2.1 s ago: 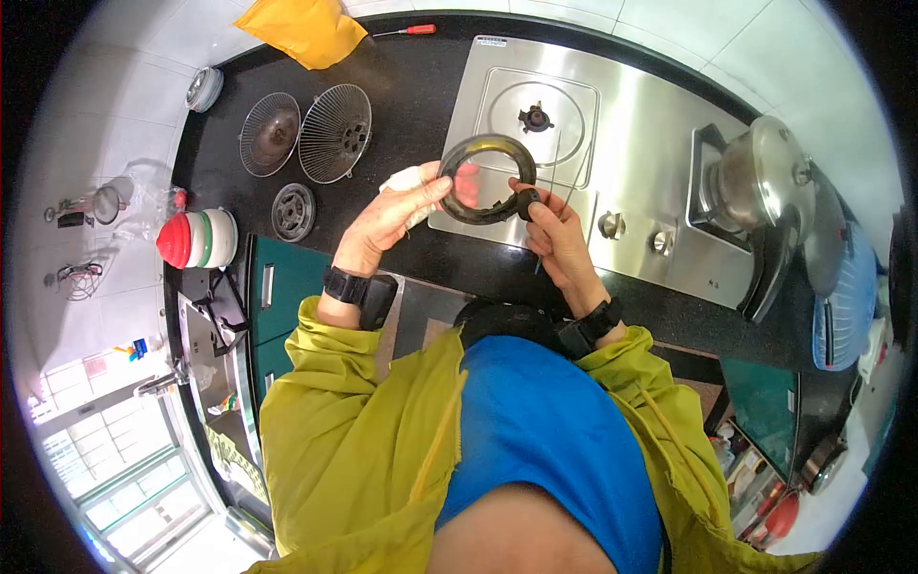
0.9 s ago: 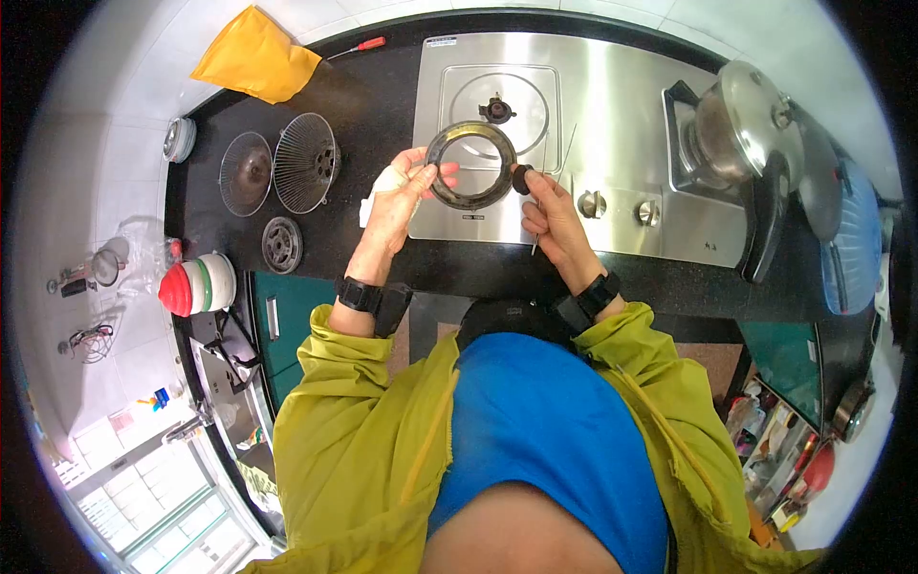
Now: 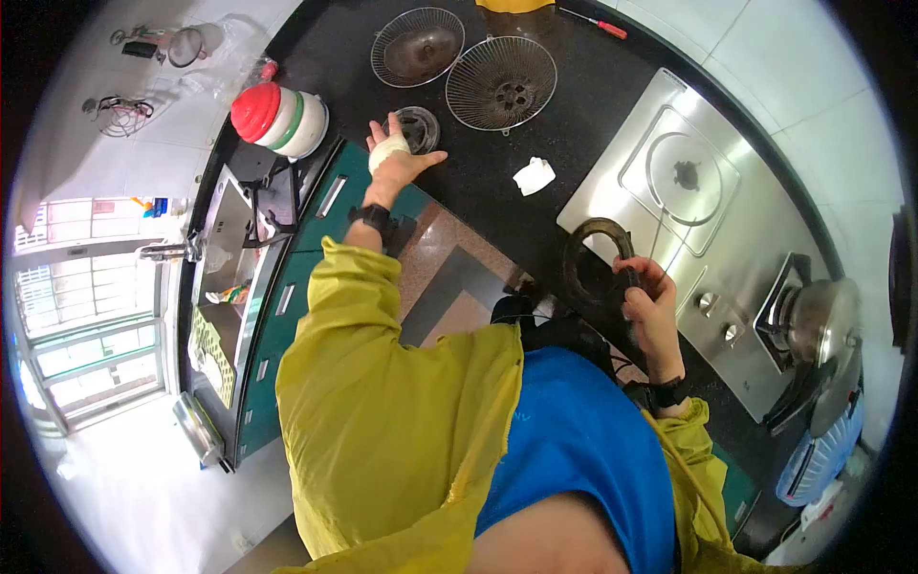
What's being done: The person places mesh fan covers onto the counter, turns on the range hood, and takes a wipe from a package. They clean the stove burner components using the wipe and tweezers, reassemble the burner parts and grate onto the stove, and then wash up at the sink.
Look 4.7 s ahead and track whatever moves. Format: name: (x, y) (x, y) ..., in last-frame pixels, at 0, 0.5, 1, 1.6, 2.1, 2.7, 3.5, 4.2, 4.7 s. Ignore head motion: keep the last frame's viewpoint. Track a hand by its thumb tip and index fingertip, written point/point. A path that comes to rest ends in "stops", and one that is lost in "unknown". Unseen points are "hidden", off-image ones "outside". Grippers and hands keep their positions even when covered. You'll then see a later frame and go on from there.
dark brass burner ring: (597, 263) (624, 276) (556, 270) (682, 332) (715, 326) (715, 324) (715, 316) (716, 309) (724, 309)
round slotted burner head: (416, 131) (387, 138) (209, 269) (702, 186) (723, 185) stops
small black burner cap: (627, 281) (649, 301) (582, 301) (679, 361) (711, 356) (712, 353) (712, 347) (713, 339) (720, 337)
long metal tweezers: (648, 255) hidden hidden (712, 355) (736, 350) (734, 344) (734, 340) (734, 329) (737, 326)
left hand: (441, 154)/(388, 109) (409, 162)/(351, 116) (182, 262)/(190, 247) (690, 216)/(714, 139) (711, 206)/(740, 146) (709, 209)/(747, 161) (703, 208)/(742, 161) (694, 204)/(718, 137) (697, 203)/(742, 157)
right hand: (624, 289)/(620, 262) (649, 307)/(642, 282) (578, 306)/(577, 281) (669, 368)/(679, 349) (703, 366)/(712, 342) (702, 366)/(711, 340) (703, 357)/(710, 333) (705, 351)/(712, 325) (715, 350)/(717, 325)

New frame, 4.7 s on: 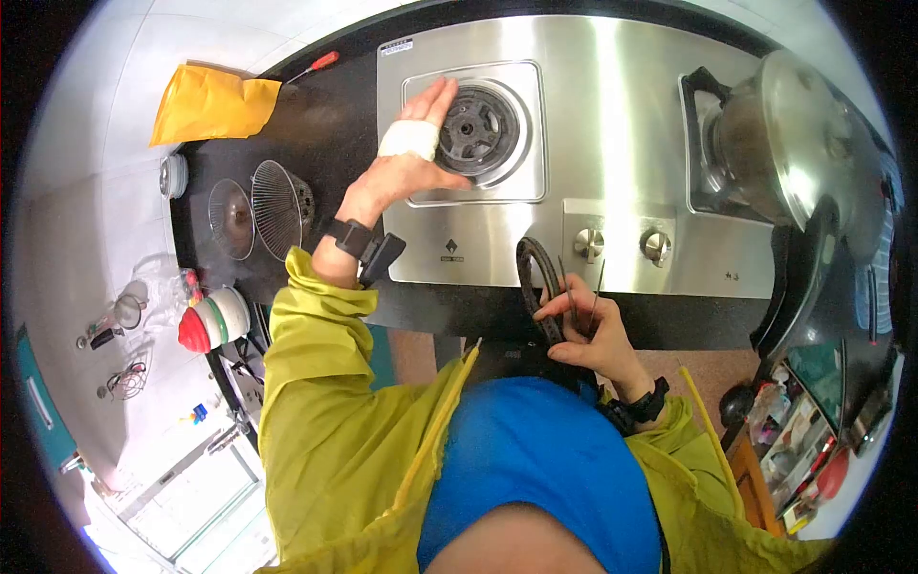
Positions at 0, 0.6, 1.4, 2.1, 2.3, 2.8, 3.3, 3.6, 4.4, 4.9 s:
dark brass burner ring: (541, 290) (542, 287) (529, 292) (483, 328) (466, 353) (493, 366) (512, 354) (520, 350) (525, 329) (520, 310)
round slotted burner head: (472, 129) (475, 130) (399, 205) (396, 235) (398, 236) (421, 175) (433, 142) (450, 135) stops
small black burner cap: (552, 330) (554, 328) (547, 335) (498, 367) (480, 391) (501, 404) (519, 396) (530, 390) (536, 370) (531, 352)
long metal tweezers: (582, 293) (583, 291) (577, 302) (528, 342) (513, 372) (540, 383) (556, 369) (563, 358) (567, 336) (565, 318)
left hand: (461, 173)/(455, 76) (464, 169)/(476, 75) (435, 229)/(349, 185) (386, 265)/(380, 190) (392, 268)/(398, 194) (427, 214)/(391, 115) (467, 168)/(377, 107) (489, 149)/(389, 107) (476, 171)/(398, 113) (458, 172)/(406, 90)
right hand: (546, 354)/(542, 317) (546, 350)/(543, 311) (535, 360)/(531, 317) (488, 390)/(488, 351) (467, 410)/(472, 371) (488, 422)/(494, 384) (508, 415)/(512, 376) (521, 410)/(521, 373) (528, 393)/(526, 356) (523, 376)/(522, 333)

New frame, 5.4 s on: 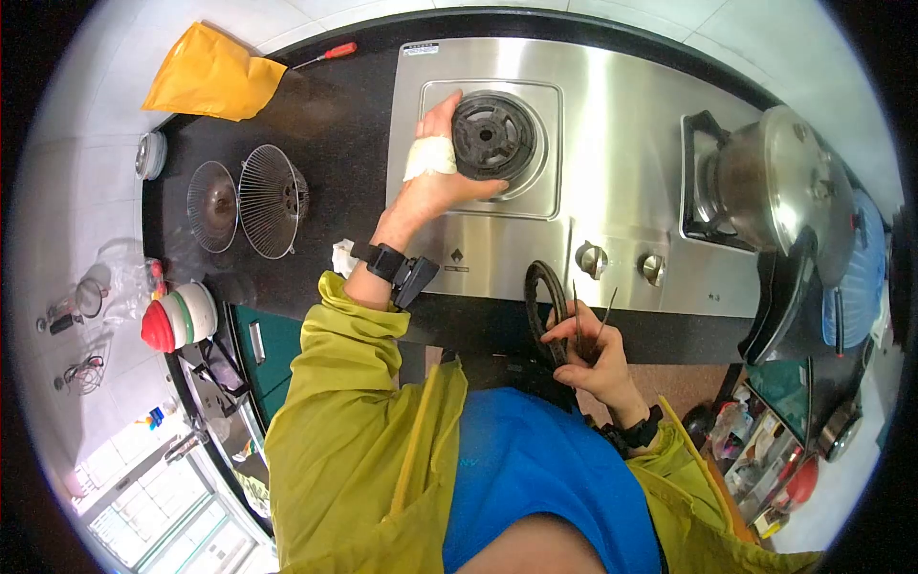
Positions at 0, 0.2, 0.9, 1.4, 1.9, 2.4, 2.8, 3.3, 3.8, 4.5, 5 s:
dark brass burner ring: (546, 311) (551, 311) (543, 311) (536, 305) (548, 297) (549, 294) (546, 294) (554, 297) (556, 298) (567, 291) (551, 290)
small black burner cap: (558, 352) (560, 351) (555, 352) (550, 346) (561, 341) (564, 337) (566, 334) (570, 337) (571, 334) (576, 331) (563, 329)
long metal tweezers: (591, 319) (593, 319) (589, 318) (581, 313) (592, 310) (597, 306) (597, 303) (604, 307) (602, 306) (606, 304) (591, 297)
left hand: (496, 175)/(455, 89) (499, 176)/(462, 91) (502, 179)/(464, 93) (479, 178)/(474, 89) (493, 180)/(472, 91) (492, 181)/(445, 97) (483, 175)/(450, 88) (482, 177)/(464, 85) (483, 182)/(472, 86) (484, 179)/(478, 95) (492, 180)/(467, 100)
right hand: (549, 375)/(548, 337) (550, 374)/(550, 335) (547, 374)/(545, 335) (541, 368)/(539, 330) (552, 363)/(550, 326) (554, 359)/(550, 319) (556, 355)/(553, 317) (560, 357)/(558, 320) (564, 353)/(561, 319) (567, 348)/(567, 315) (554, 350)/(554, 316)

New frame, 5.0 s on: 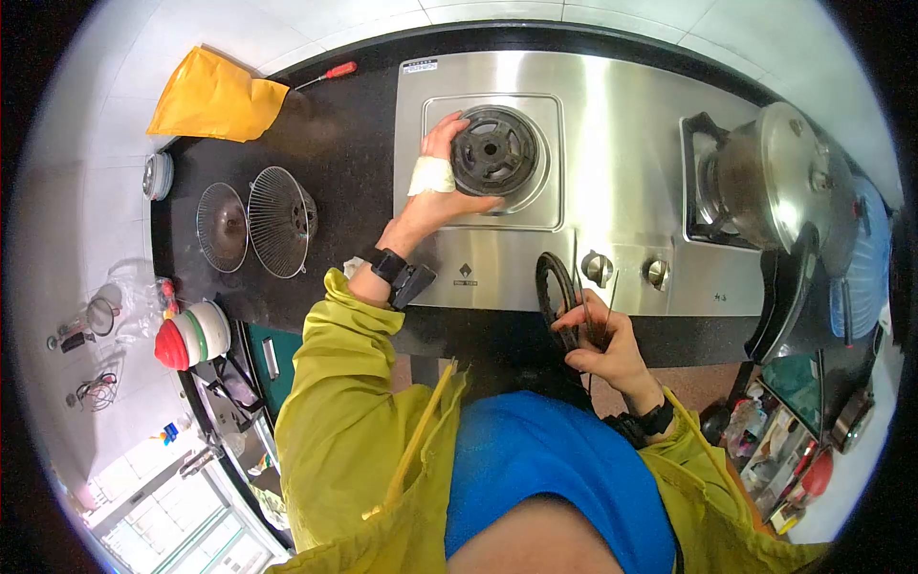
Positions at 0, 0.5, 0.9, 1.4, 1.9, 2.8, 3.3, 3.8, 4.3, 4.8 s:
dark brass burner ring: (556, 301) (555, 302) (563, 300) (556, 302) (544, 317) (519, 327) (510, 322) (517, 328) (558, 325) (568, 317)
round slotted burner head: (493, 149) (493, 150) (494, 151) (486, 155) (471, 155) (408, 187) (410, 191) (421, 188) (480, 159) (492, 151)
small black burner cap: (569, 339) (567, 340) (575, 340) (572, 338) (561, 358) (535, 368) (526, 361) (530, 370) (574, 369) (585, 359)
long metal tweezers: (595, 307) (593, 308) (598, 312) (596, 310) (585, 320) (566, 319) (563, 314) (569, 328) (603, 328) (614, 319)
left hand: (496, 196)/(467, 118) (504, 191)/(460, 119) (512, 196)/(469, 120) (506, 198)/(452, 131) (500, 198)/(430, 143) (438, 207)/(359, 196) (419, 245)/(342, 200) (421, 232)/(378, 157) (487, 207)/(456, 121) (504, 194)/(472, 110)
right hand: (562, 360)/(560, 326) (560, 360)/(557, 327) (564, 360)/(563, 328) (562, 357)/(558, 326) (550, 369)/(546, 339) (540, 376)/(529, 345) (536, 372)/(523, 341) (535, 378)/(528, 346) (565, 382)/(561, 347) (575, 372)/(570, 337)

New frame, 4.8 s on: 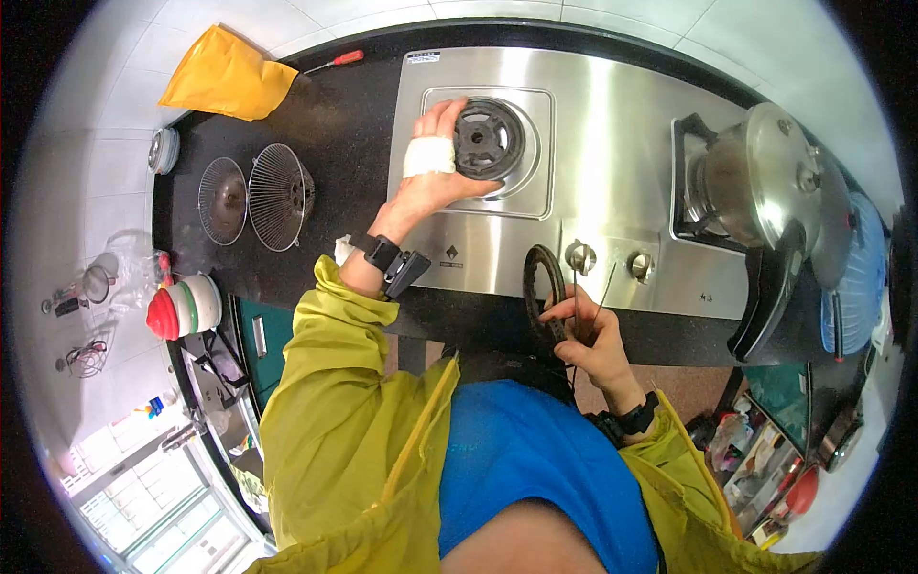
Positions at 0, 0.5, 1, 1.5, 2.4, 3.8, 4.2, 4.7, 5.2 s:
dark brass burner ring: (544, 294) (544, 292) (540, 290) (521, 286) (578, 316) (515, 347) (444, 353) (351, 344) (310, 353)
small black burner cap: (556, 331) (559, 329) (556, 328) (552, 267) (477, 139) stops
long metal tweezers: (590, 298) (591, 296) (585, 293) (574, 255) (614, 321) (548, 334) (482, 342) (396, 349) (319, 352)
left hand: (491, 176)/(465, 96) (492, 179)/(469, 100) (488, 181)/(467, 99) (509, 270)/(523, 216) (490, 162)/(482, 130) (314, 272)/(317, 264) (290, 293)/(291, 283) (236, 371)/(233, 375) (225, 376)/(231, 373)
right hand: (549, 349)/(546, 314) (554, 345)/(547, 315) (548, 342)/(542, 312) (576, 256)/(531, 261) (575, 339)/(562, 324) (534, 355)/(526, 351) (450, 357)/(464, 328) (338, 339)/(347, 304) (299, 350)/(313, 325)

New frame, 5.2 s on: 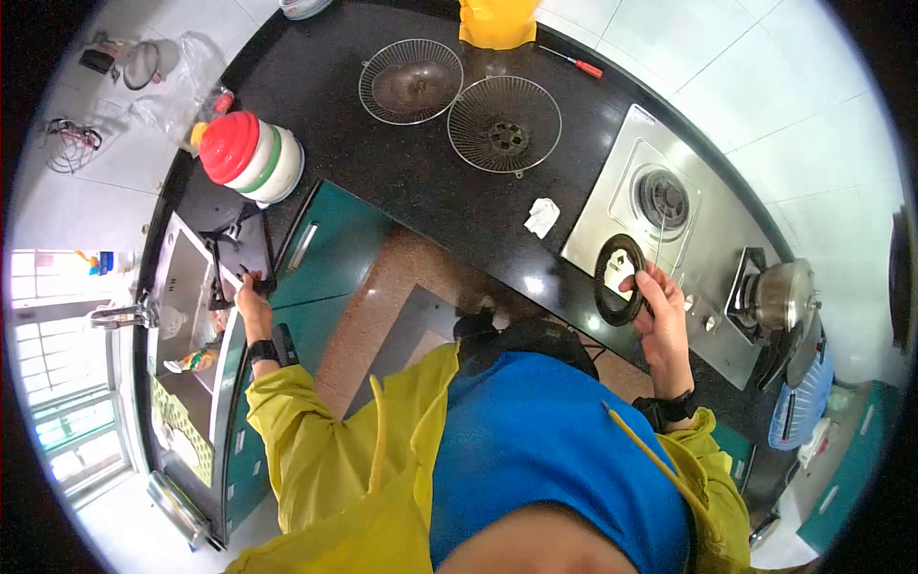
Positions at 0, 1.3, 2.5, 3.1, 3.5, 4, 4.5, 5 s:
dark brass burner ring: (620, 280) (683, 309) hidden hidden hidden (573, 275) (650, 333) (657, 333)
long metal tweezers: (670, 280) (723, 300) hidden hidden hidden hidden (689, 361) (692, 364)
black square stove grate: (238, 258) (587, 269) (691, 203) (681, 205) (675, 205) (668, 206) stops
left hand: (245, 269)/(254, 269) (531, 317)/(538, 314) (677, 199)/(671, 205) (649, 209)/(641, 203) (604, 235)/(598, 240) (537, 271)/(540, 257) (626, 315)/(632, 307) (632, 310)/(636, 305)
right hand: (645, 271)/(633, 258) (703, 309)/(692, 288) (743, 361)/(736, 351) (728, 328)/(718, 325) (697, 305)/(684, 300) (619, 277)/(600, 268) (682, 355)/(668, 342) (694, 356)/(679, 341)

